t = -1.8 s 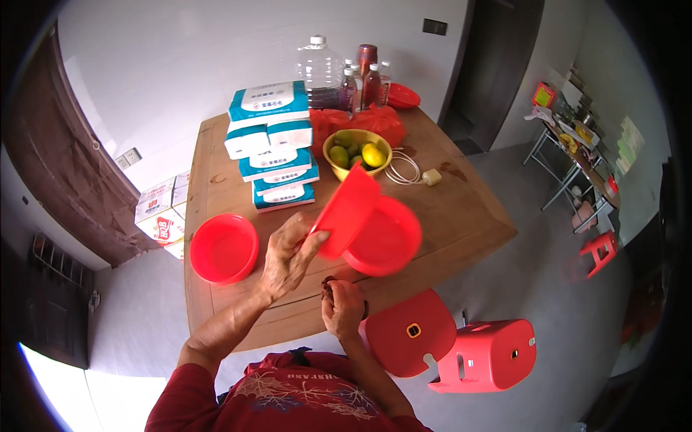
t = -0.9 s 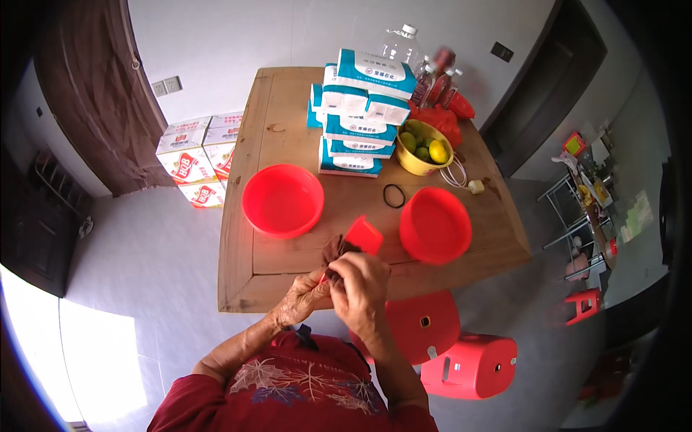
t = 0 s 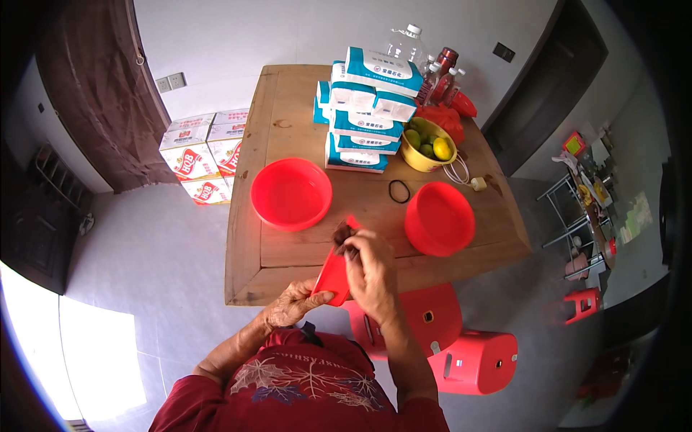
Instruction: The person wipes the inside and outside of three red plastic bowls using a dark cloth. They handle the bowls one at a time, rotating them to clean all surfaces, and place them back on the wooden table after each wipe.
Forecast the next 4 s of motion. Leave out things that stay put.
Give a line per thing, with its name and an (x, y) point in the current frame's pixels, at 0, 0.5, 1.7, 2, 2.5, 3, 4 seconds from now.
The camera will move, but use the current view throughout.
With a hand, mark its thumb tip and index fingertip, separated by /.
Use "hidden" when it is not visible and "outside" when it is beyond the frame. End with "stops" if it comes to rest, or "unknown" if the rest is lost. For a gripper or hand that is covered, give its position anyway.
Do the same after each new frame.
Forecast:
red plastic bowl: (335, 270) (328, 258) (320, 275) (324, 282) (309, 285) (304, 267) (342, 258)
dark brown cloth: (344, 238) (317, 260) (355, 245) (349, 245) (320, 249) (304, 233) (304, 267)
left hand: (328, 296)/(339, 292) (330, 307)/(328, 283) (316, 321)/(313, 306) (294, 323)/(312, 292) (312, 315)/(313, 285) (307, 292)/(303, 270) (308, 285)/(319, 275)
right hand: (351, 254)/(351, 243) (327, 281)/(323, 265) (355, 239)/(349, 234) (357, 243)/(349, 241) (329, 255)/(328, 247) (302, 272)/(305, 249) (308, 291)/(310, 270)

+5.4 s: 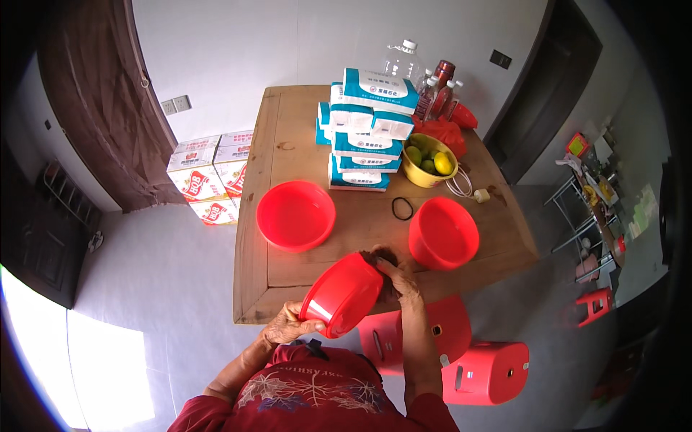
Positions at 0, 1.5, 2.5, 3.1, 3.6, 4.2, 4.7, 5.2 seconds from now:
red plastic bowl: (343, 295) (317, 302) (305, 254) (343, 279) (361, 270) (334, 268) (327, 267) (334, 278)
dark brown cloth: (381, 261) (323, 265) (358, 256) (378, 246) (331, 257) (376, 274) (404, 250) (370, 258)
left hand: (321, 329)/(326, 315) (312, 339)/(312, 296) (264, 279)/(289, 248) (334, 308)/(332, 273) (331, 299)/(332, 272) (303, 275)/(325, 277) (307, 274)/(315, 289) (319, 294)/(331, 295)
right hand: (375, 260)/(373, 251) (339, 263)/(332, 253) (345, 272)/(361, 247) (381, 240)/(385, 228) (313, 305)/(307, 284) (377, 269)/(377, 252) (401, 262)/(423, 238) (360, 263)/(372, 243)

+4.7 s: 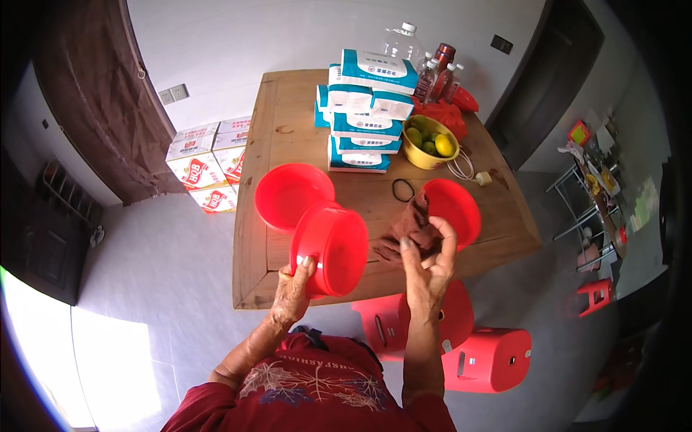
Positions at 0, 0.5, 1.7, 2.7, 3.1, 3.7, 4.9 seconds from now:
red plastic bowl: (329, 248) (335, 260) (339, 285) (348, 254) (346, 244) (342, 252) (358, 260)
dark brown cloth: (408, 231) (372, 239) (346, 245) (385, 228) (334, 247) (378, 298) (411, 259)
left hand: (309, 256)/(317, 271) (320, 277)/(333, 278) (336, 310)/(334, 304) (339, 279)/(347, 271) (310, 256)/(340, 254) (288, 239)/(323, 234) (372, 314)/(380, 292)
right hand: (405, 243)/(427, 219) (363, 244)/(374, 224) (356, 258)/(357, 240) (380, 235)/(389, 214) (323, 273)/(321, 259) (385, 291)/(394, 272) (395, 259)/(408, 231)

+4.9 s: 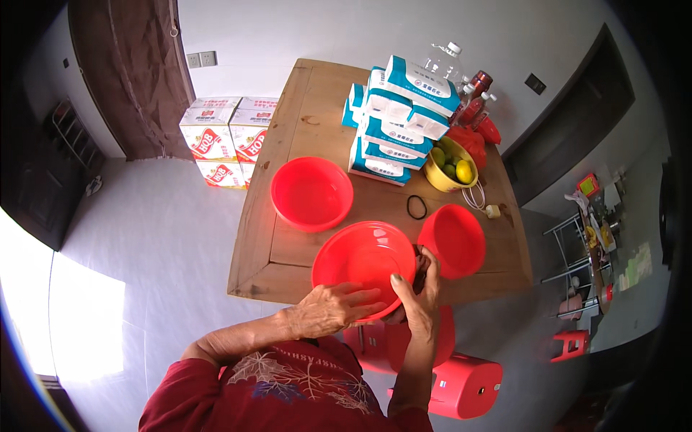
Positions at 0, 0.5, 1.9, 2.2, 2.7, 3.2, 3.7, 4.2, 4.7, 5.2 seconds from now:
red plastic bowl: (363, 269) (356, 269) (349, 262) (352, 267) (352, 269) (351, 270) (353, 278) stops
dark brown cloth: (416, 278) (416, 276) (351, 270) (328, 275) (357, 276) (355, 236) (325, 301) (362, 251) (373, 270) (353, 279)
left hand: (367, 325)/(379, 303) (329, 268)/(324, 239) (314, 253)/(321, 236) (317, 255)/(327, 245) (321, 253)/(325, 243) (313, 247)/(320, 246) (315, 254)/(330, 257) (325, 251)/(335, 255) (327, 264)/(333, 255) (324, 257)/(331, 252)
right hand: (401, 275)/(418, 250) (401, 281)/(412, 262) (352, 286)/(353, 265) (334, 292)/(325, 276) (350, 293)/(354, 273) (357, 234)/(358, 235) (335, 304)/(326, 298) (350, 273)/(353, 264) (381, 271)/(384, 268) (363, 283)/(368, 277)

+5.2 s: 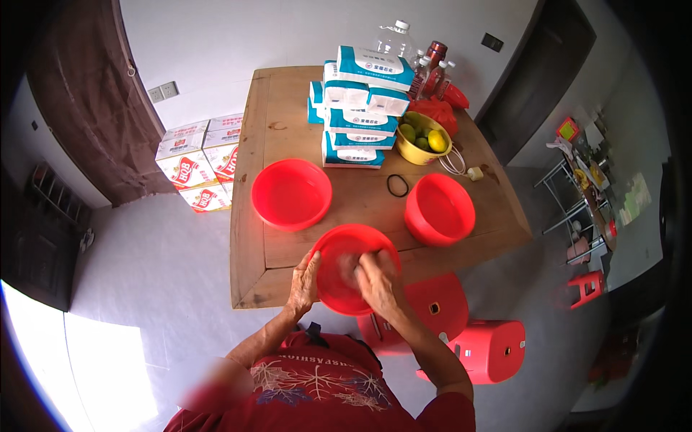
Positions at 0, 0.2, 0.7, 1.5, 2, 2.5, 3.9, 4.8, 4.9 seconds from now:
red plastic bowl: (355, 269) (357, 270) (361, 274) (353, 270) (287, 181) (292, 194) stops
red plastic bowl: (440, 207) (440, 207) (440, 207) (440, 207) (440, 207) (440, 207) (439, 210) (447, 184) (441, 177)
dark brown cloth: (350, 268) (353, 235) (363, 300) (332, 294) (365, 279) (382, 260) (374, 257) stops
left hand: (318, 253)/(325, 247) (319, 250)/(326, 246) (324, 257)/(330, 250) (318, 262)/(316, 249) (243, 190)/(243, 184) (257, 191)/(250, 179) (411, 184)/(400, 190) (417, 170)/(408, 181) (401, 173)/(396, 183)
right hand: (360, 270)/(364, 263) (357, 241)/(361, 226) (368, 297)/(366, 294) (340, 299)/(336, 289) (370, 278)/(368, 267) (385, 257)/(391, 249) (375, 261)/(382, 254) stops

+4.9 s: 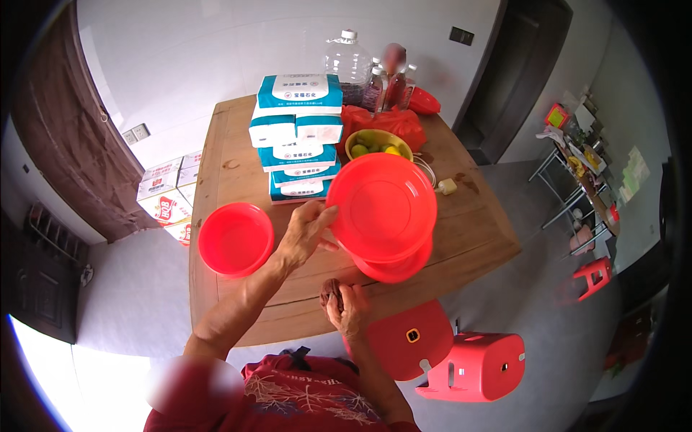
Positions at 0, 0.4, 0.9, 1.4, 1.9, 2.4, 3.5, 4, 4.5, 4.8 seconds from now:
red plastic bowl: (382, 208) (310, 290) (301, 302) (297, 298) (296, 298) (298, 298) (280, 300) (268, 291) (267, 297) (263, 303)
dark brown cloth: (331, 293) (331, 292) (331, 290) (287, 287) (289, 308) (293, 312) (301, 285) (252, 319) (261, 320) (282, 316)
left hand: (336, 209)/(334, 220) (267, 289)/(262, 295) (270, 293)/(261, 294) (267, 296)/(266, 287) (267, 294)/(265, 287) (269, 294)/(267, 286) (250, 310)/(238, 284) (235, 303)/(231, 280) (248, 309)/(244, 293) (241, 300)/(238, 280)
right hand: (333, 296)/(340, 289) (344, 291)/(351, 284) (341, 293)/(344, 282) (298, 294)/(290, 283) (294, 322)/(291, 307) (301, 313)/(300, 308) (302, 302)/(307, 298) (263, 338)/(256, 322) (267, 338)/(267, 325) (295, 330)/(295, 322)

